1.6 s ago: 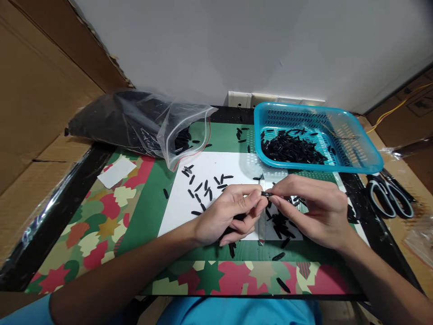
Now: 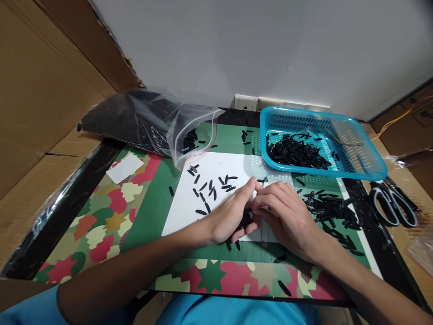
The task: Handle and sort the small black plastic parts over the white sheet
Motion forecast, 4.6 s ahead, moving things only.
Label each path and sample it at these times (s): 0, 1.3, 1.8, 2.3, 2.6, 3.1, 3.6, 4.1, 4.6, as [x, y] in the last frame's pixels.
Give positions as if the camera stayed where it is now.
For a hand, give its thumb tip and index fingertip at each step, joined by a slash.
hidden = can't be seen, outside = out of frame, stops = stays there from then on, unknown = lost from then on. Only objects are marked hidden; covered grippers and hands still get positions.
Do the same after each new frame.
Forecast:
handful of small black plastic parts: [246, 218] [243, 215] [246, 217] [245, 215] [244, 214] [243, 213] [243, 215] [245, 227] [244, 209]
left hand: [256, 177]/[265, 203] [263, 185]/[260, 207] [266, 188]/[266, 208] [267, 189]/[268, 202] [265, 189]/[265, 199] [267, 188]/[265, 194] [253, 178]/[271, 194] [258, 183]/[274, 195] [261, 181]/[257, 201]
right hand: [258, 206]/[255, 213] [273, 193]/[273, 194] [273, 193]/[275, 195] [274, 196]/[277, 192] [275, 197]/[274, 197] [273, 196]/[274, 192] [288, 186]/[281, 182] [253, 219]/[247, 222] [271, 194]/[271, 195]

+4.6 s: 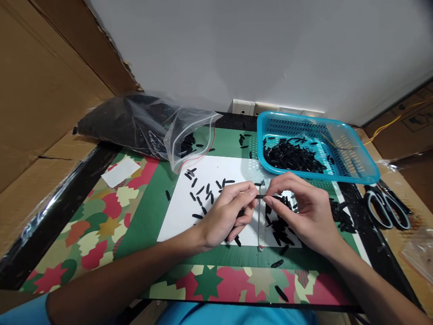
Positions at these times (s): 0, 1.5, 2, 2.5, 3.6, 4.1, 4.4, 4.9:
handful of small black plastic parts: [241, 213] [238, 206] [238, 207] [237, 207] [241, 215] [244, 221] [245, 222] hidden
left hand: [258, 186]/[255, 206] [265, 200]/[253, 209] [265, 197]/[255, 209] [263, 195]/[253, 208] [259, 186]/[252, 210] [262, 192]/[259, 214] [262, 193]/[257, 215] [261, 191]/[254, 207]

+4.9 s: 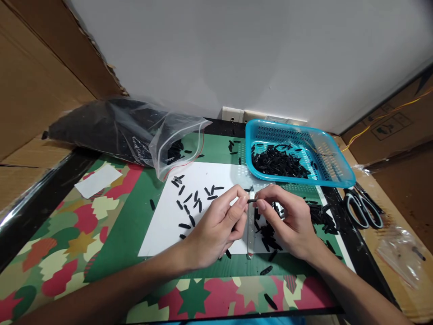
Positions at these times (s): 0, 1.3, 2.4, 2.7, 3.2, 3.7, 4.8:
handful of small black plastic parts: hidden hidden [229, 230] [232, 242] [230, 221] [231, 220] hidden
small black plastic part: hidden hidden hidden hidden [239, 213] [249, 204] [249, 200]
left hand: [249, 199]/[243, 215] [249, 199]/[244, 209] [233, 187]/[255, 202] [243, 197]/[259, 211] [243, 189]/[246, 207] [247, 193]/[241, 213] [245, 192]/[244, 212]
right hand: [260, 203]/[258, 209] [258, 205]/[256, 211] [265, 213]/[256, 214] [239, 232]/[230, 235] [249, 212]/[247, 217] [255, 203]/[254, 207] [260, 203]/[255, 205]

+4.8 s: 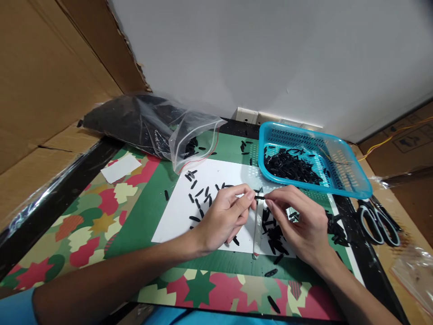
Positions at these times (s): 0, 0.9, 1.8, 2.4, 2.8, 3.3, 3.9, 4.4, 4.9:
left hand: [256, 190]/[253, 209] [252, 187]/[258, 205] [256, 191]/[256, 210] [263, 197]/[249, 215] [270, 206]/[255, 220] [263, 194]/[250, 213] [258, 191]/[246, 211] [257, 192]/[251, 210] [252, 183]/[263, 196]
right hand: [270, 203]/[266, 204] [315, 176]/[315, 167] [269, 203]/[269, 209] [264, 204]/[265, 211] [275, 196]/[276, 213] [267, 207]/[262, 198] [273, 201]/[270, 203] [274, 201]/[271, 204] [309, 179]/[303, 174]

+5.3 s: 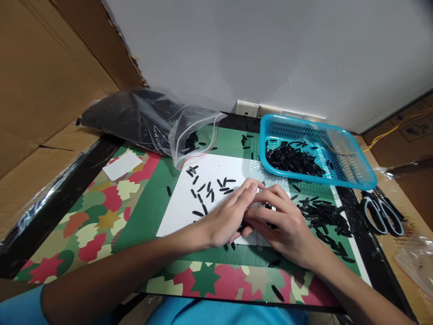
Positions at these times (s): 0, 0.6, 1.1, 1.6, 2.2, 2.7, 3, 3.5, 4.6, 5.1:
handful of small black plastic parts: [242, 227] [239, 218] hidden hidden hidden hidden hidden hidden hidden hidden
left hand: [260, 184]/[266, 195] [256, 180]/[260, 196] [261, 184]/[252, 203] [263, 185]/[252, 202] [259, 184]/[252, 201] [266, 193]/[255, 203] [266, 193]/[259, 200] [266, 190]/[258, 201] [266, 190]/[256, 199] [264, 189]/[257, 209]
right hand: [249, 220]/[241, 220] [271, 198]/[269, 199] [264, 195]/[263, 187] [267, 194]/[264, 190] [259, 201]/[260, 202] [258, 204]/[261, 191] [260, 203]/[265, 194] [264, 199]/[268, 198] [275, 189]/[269, 196] [272, 191]/[269, 200]

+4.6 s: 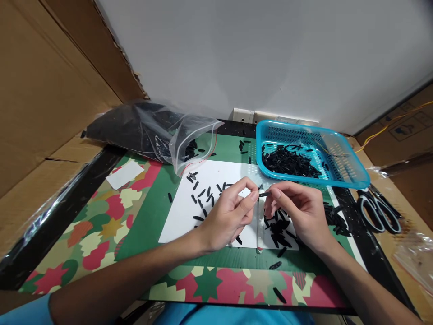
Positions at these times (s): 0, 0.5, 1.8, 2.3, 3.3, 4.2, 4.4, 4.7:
white flat craft knife: [260, 224] [260, 224] [343, 193] [336, 196] [333, 196] [296, 176] [304, 174] [314, 174]
small black plastic part: [263, 194] [263, 196] hidden hidden hidden [267, 204] [267, 199] [266, 197]
left hand: [262, 193]/[254, 202] [260, 192]/[256, 211] [255, 186]/[243, 203] [260, 193]/[246, 208] [263, 194]/[249, 209] [260, 207]/[258, 217] [259, 202]/[257, 215] [258, 201]/[255, 216]
right hand: [271, 191]/[266, 199] [269, 193]/[266, 202] [306, 198]/[322, 198] [295, 196]/[311, 199] [297, 199]/[314, 198] [294, 176]/[292, 180] [299, 176]/[300, 180] [304, 178]/[307, 181]

